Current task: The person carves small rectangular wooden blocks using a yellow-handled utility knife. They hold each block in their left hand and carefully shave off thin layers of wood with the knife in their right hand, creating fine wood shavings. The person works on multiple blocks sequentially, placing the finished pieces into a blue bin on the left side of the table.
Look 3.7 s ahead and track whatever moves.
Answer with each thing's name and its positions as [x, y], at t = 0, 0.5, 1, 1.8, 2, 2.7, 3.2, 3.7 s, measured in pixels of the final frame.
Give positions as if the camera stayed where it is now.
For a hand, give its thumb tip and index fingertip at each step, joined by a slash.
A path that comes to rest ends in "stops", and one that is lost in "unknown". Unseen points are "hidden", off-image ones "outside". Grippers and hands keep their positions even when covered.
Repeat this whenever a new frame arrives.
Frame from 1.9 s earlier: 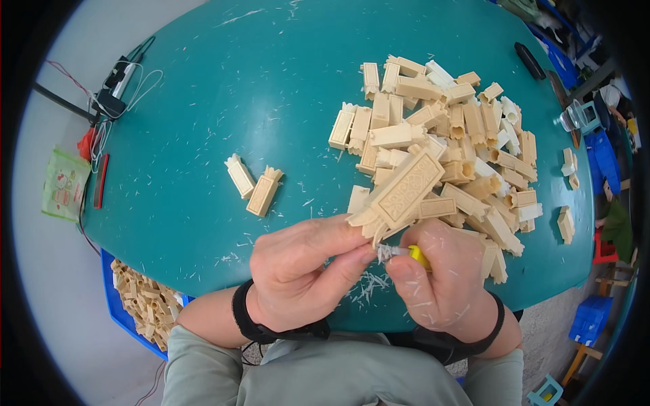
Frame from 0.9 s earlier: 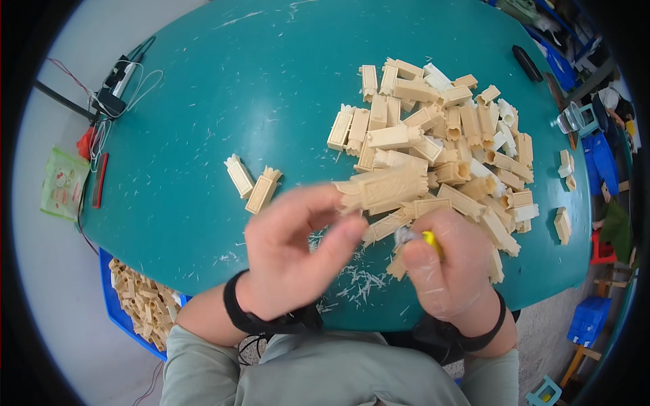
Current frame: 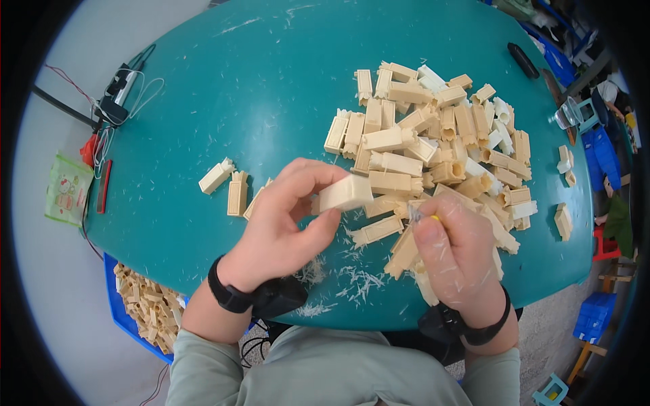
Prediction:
yellow-handled utility knife: [427, 215] [406, 247] [403, 246] [416, 228] [428, 220] [408, 249] [422, 220] [411, 250]
cream carved rectangular block: [344, 195] [334, 221] [339, 233] [359, 272] [350, 262] [340, 250] [345, 239] [340, 236]
left hand: [335, 216]/[346, 179] [352, 247]/[338, 203] [350, 252]/[336, 214] [370, 296]/[371, 268] [365, 287]/[363, 252] [354, 274]/[353, 235] [361, 281]/[361, 222] [352, 267]/[346, 213]
right hand: [405, 228]/[420, 230] [375, 262]/[399, 250] [372, 261]/[399, 251] [387, 235]/[417, 235] [399, 231]/[425, 232] [375, 265]/[411, 250] [401, 230]/[416, 228] [380, 272]/[408, 252]

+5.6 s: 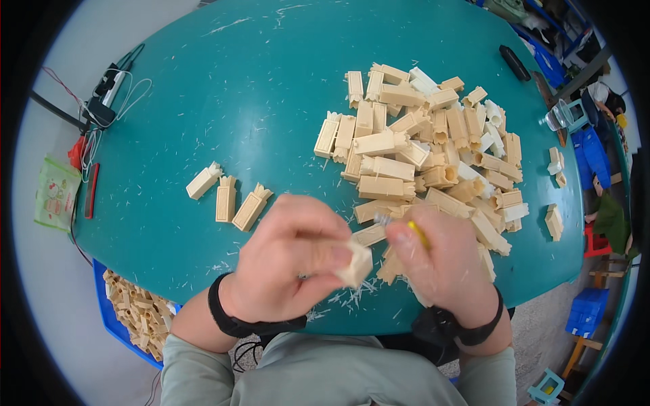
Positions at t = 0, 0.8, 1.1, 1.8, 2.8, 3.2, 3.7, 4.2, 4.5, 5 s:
yellow-handled utility knife: [411, 227] [406, 267] [402, 269] [402, 259] [399, 247] [415, 238] [429, 200] [422, 240] [405, 248] [404, 250]
cream carved rectangular block: [351, 262] [370, 236] [362, 249] [378, 206] [367, 205] [324, 210] [261, 206] stops
cream carved rectangular block: [370, 235] [370, 235] [370, 235] [370, 235] [370, 235] [370, 235] [375, 233] [362, 235] [358, 243] [332, 230]
left hand: [356, 272]/[350, 250] [353, 259]/[361, 185] [353, 270]/[361, 216] [349, 245]/[346, 233] [343, 251]/[340, 244] [318, 208]/[309, 186] [354, 252]/[356, 235] [348, 257]/[367, 204] [365, 268]/[377, 211] [348, 250]/[336, 206]
right hand: [383, 238]/[409, 241] [366, 292]/[388, 259] [366, 295]/[386, 261] [365, 279]/[395, 257] [362, 263]/[401, 253] [382, 253]/[409, 242] [420, 215]/[430, 222] [387, 257]/[407, 240] [370, 266]/[393, 241] [369, 266]/[396, 252]

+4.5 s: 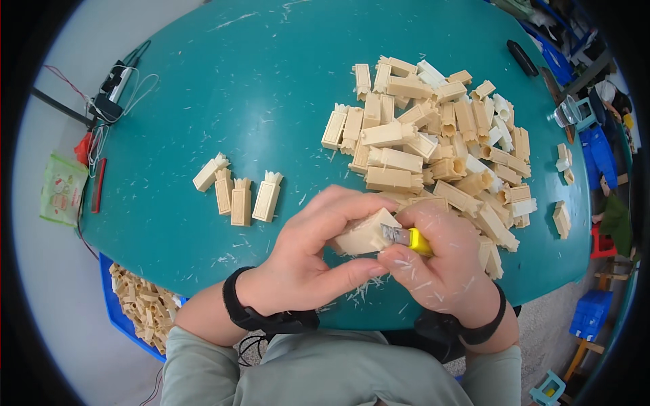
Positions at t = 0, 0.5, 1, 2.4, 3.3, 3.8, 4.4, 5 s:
yellow-handled utility knife: [413, 240] [411, 242] [405, 244] [410, 248] [412, 233] [407, 252] [414, 240] [404, 229]
cream carved rectangular block: [366, 234] [339, 220] [339, 229] [344, 250] [332, 240] [348, 241] [347, 248] [345, 229]
left hand: [372, 260]/[385, 202] [355, 240]/[343, 195] [358, 245]/[331, 209] [360, 277]/[349, 230] [365, 272]/[350, 204] [361, 274]/[348, 217] [352, 279]/[352, 233] [350, 256]/[356, 208]
right hand: [377, 258]/[400, 233] [376, 257]/[404, 244] [371, 259]/[405, 247] [375, 268]/[413, 248] [386, 248]/[412, 240] [374, 276]/[409, 252] [378, 257]/[417, 239] [399, 237]/[419, 241]

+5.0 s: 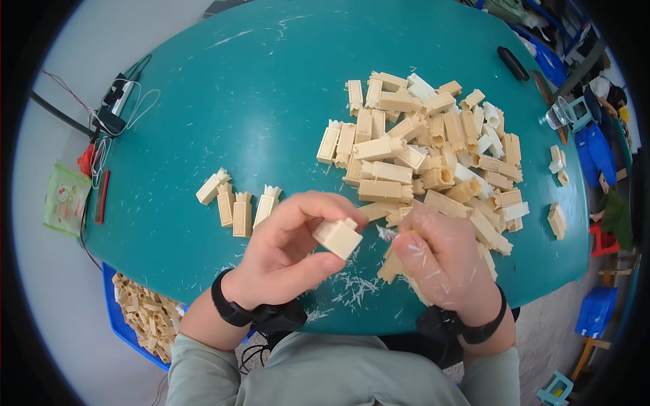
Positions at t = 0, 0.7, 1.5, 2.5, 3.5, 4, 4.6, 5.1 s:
yellow-handled utility knife: [394, 235] [409, 228] [397, 261] [408, 258] [395, 261] [401, 249] [429, 202] [433, 196]
cream carved rectangular block: [337, 236] [348, 250] [365, 231] [354, 223] [372, 210] [369, 209] [304, 204] [267, 202]
left hand: [342, 261]/[348, 217] [355, 258]/[351, 247] [356, 254]/[357, 185] [345, 249]/[327, 221] [350, 255]/[347, 243] [349, 255]/[343, 245] [275, 192]/[281, 177] [357, 235]/[357, 219]
right hand: [387, 243]/[409, 247] [382, 233]/[409, 239] [362, 286]/[379, 252] [370, 281]/[401, 259] [359, 280]/[396, 263] [363, 264]/[403, 253] [419, 214]/[430, 226] [425, 208]/[432, 218]

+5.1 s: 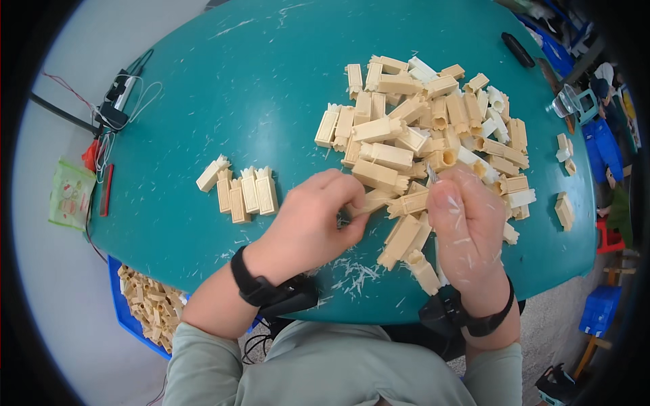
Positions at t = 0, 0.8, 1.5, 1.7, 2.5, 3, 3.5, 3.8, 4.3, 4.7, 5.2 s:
yellow-handled utility knife: [433, 177] [419, 233] [428, 234] [430, 236] [402, 239] [390, 239] [393, 234] [394, 234] [407, 229] [389, 241] [392, 235]
tan carved rectangular block: [370, 203] [358, 223] [356, 202] [353, 196] [354, 183] [356, 181] [354, 183] [350, 180] [359, 189] stops
left hand: [357, 220]/[356, 204] [358, 250]/[364, 181] [341, 226]/[333, 192] [336, 225]/[329, 195] [342, 232]/[337, 217] [345, 235]/[341, 220] [340, 236]/[335, 224] [344, 230]/[333, 219] [346, 235]/[340, 217] stops
right hand: [424, 189]/[433, 201] [377, 248]/[386, 218] [379, 239]/[399, 206] [376, 243]/[408, 202] [370, 253]/[396, 230] [358, 252]/[389, 240] [361, 245]/[394, 233] [362, 246]/[394, 236] [366, 251]/[397, 229] [355, 254]/[388, 237] [357, 249]/[392, 237]

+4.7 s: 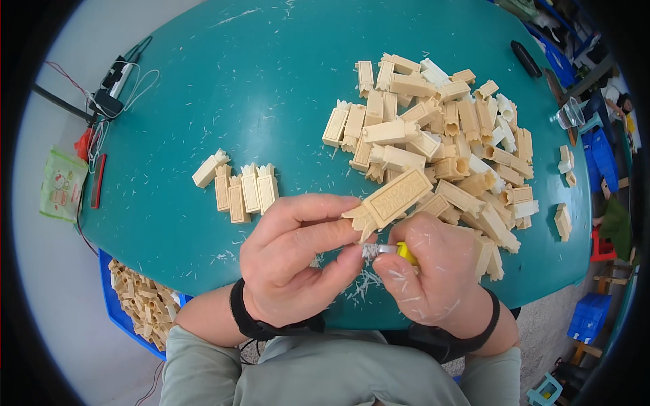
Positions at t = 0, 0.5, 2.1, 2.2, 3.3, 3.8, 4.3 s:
yellow-handled utility knife: [401, 251] [404, 245] [415, 260] [414, 261] [429, 244] [406, 243] [402, 245]
tan carved rectangular block: [391, 201] [388, 199] [383, 206] [383, 206] [368, 225] [332, 227] [336, 233]
left hand: [356, 244]/[357, 225] [356, 244]/[355, 227] [364, 235]/[370, 224] [366, 236]/[370, 225] [365, 246]/[374, 191] [359, 252]/[335, 204] [359, 251]/[330, 212]
right hand: [366, 264]/[400, 246] [368, 258]/[404, 246] [394, 243]/[386, 215] [394, 241]/[387, 217] [390, 243]/[395, 195] [381, 257]/[400, 246] [374, 257]/[400, 249]

